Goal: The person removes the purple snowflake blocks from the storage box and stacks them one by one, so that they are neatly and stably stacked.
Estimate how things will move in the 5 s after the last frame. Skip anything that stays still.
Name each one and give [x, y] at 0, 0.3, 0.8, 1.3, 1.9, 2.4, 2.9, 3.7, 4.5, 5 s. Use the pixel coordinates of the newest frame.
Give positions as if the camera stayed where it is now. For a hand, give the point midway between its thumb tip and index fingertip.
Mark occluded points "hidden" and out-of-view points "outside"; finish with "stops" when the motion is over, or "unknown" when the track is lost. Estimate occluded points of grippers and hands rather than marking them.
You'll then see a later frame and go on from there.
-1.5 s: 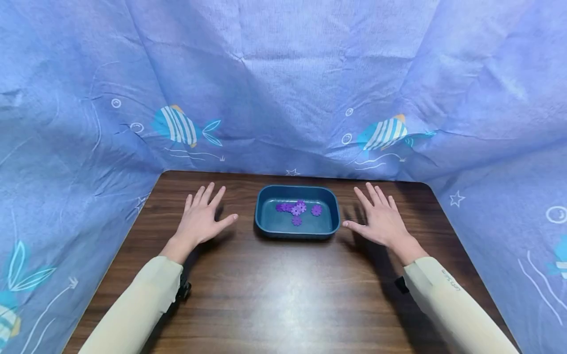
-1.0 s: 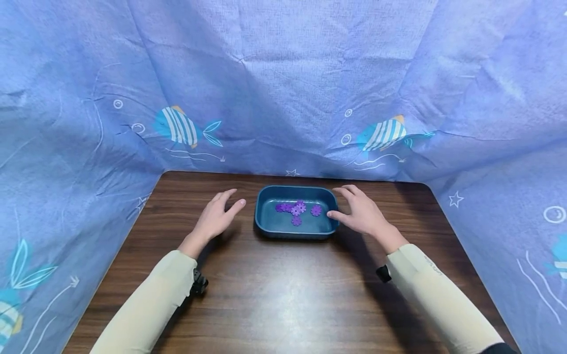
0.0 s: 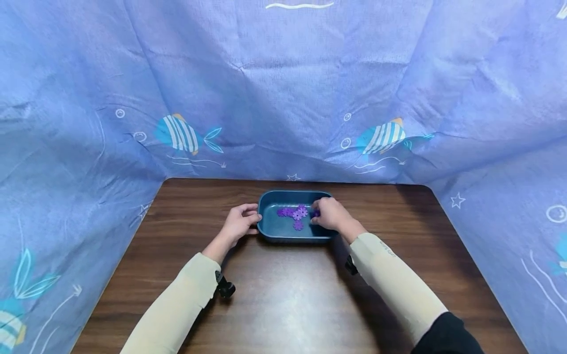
purple snowflake block: [316, 214] [315, 215] [314, 214] [312, 214] [321, 207] [336, 205] [350, 211] [358, 220] stops
right hand: [311, 216] [315, 222] [316, 219] [310, 216] [319, 207] [335, 207] [351, 213] [359, 221] [358, 221] [350, 208]

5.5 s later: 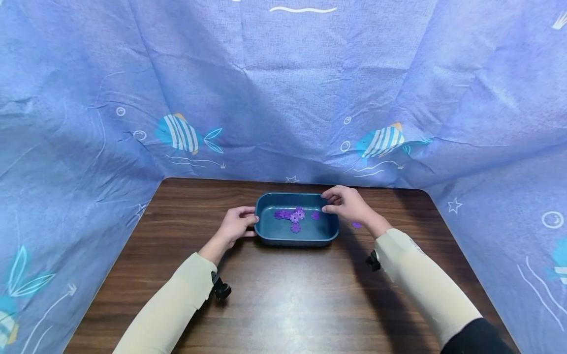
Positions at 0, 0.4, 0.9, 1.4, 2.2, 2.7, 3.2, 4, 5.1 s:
purple snowflake block: [315, 215] [315, 216] [314, 216] [312, 216] [310, 217] [310, 216] [312, 211] [329, 203] [356, 217]
right hand: [323, 204] [312, 209] [312, 217] [318, 221] [311, 219] [311, 219] [310, 215] [329, 205] [358, 219]

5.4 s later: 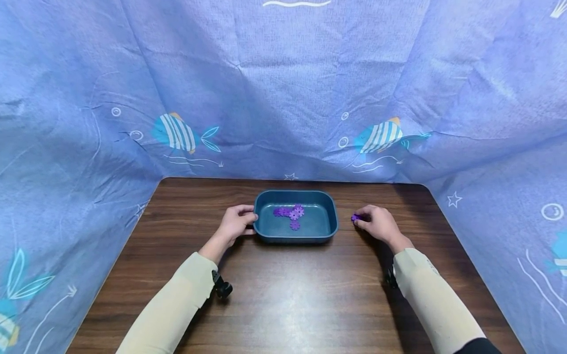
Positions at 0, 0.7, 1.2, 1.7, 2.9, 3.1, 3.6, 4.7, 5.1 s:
right hand: [358, 218] [357, 220] [357, 220] [357, 220] [304, 212] [298, 222] [293, 228] [295, 223] [297, 219]

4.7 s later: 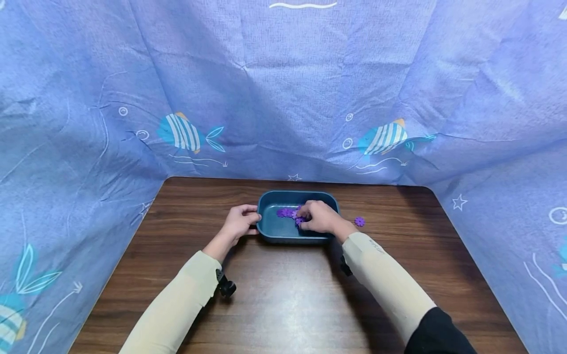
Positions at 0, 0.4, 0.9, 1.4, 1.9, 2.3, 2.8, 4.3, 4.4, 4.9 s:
purple snowflake block: [299, 222] [302, 219] [311, 212] [327, 206] [348, 209] [358, 215] [360, 220] stops
right hand: [298, 223] [300, 220] [311, 214] [327, 208] [350, 211] [361, 216] [365, 221] stops

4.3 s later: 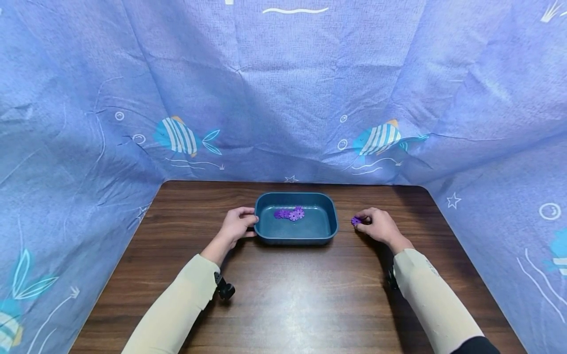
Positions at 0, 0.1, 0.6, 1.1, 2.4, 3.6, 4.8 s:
right hand: [358, 222] [358, 222] [361, 220] [343, 204] [295, 217] [294, 218] [302, 211]

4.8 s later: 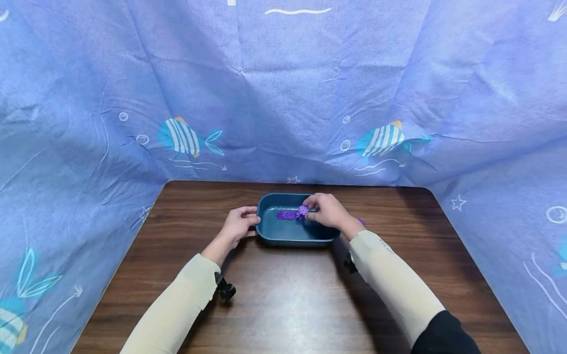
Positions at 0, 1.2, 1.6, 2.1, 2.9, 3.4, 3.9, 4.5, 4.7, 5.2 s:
purple snowflake block: [303, 210] [341, 207] [355, 212] [361, 219] stops
right hand: [305, 212] [344, 209] [358, 214] [364, 220] stops

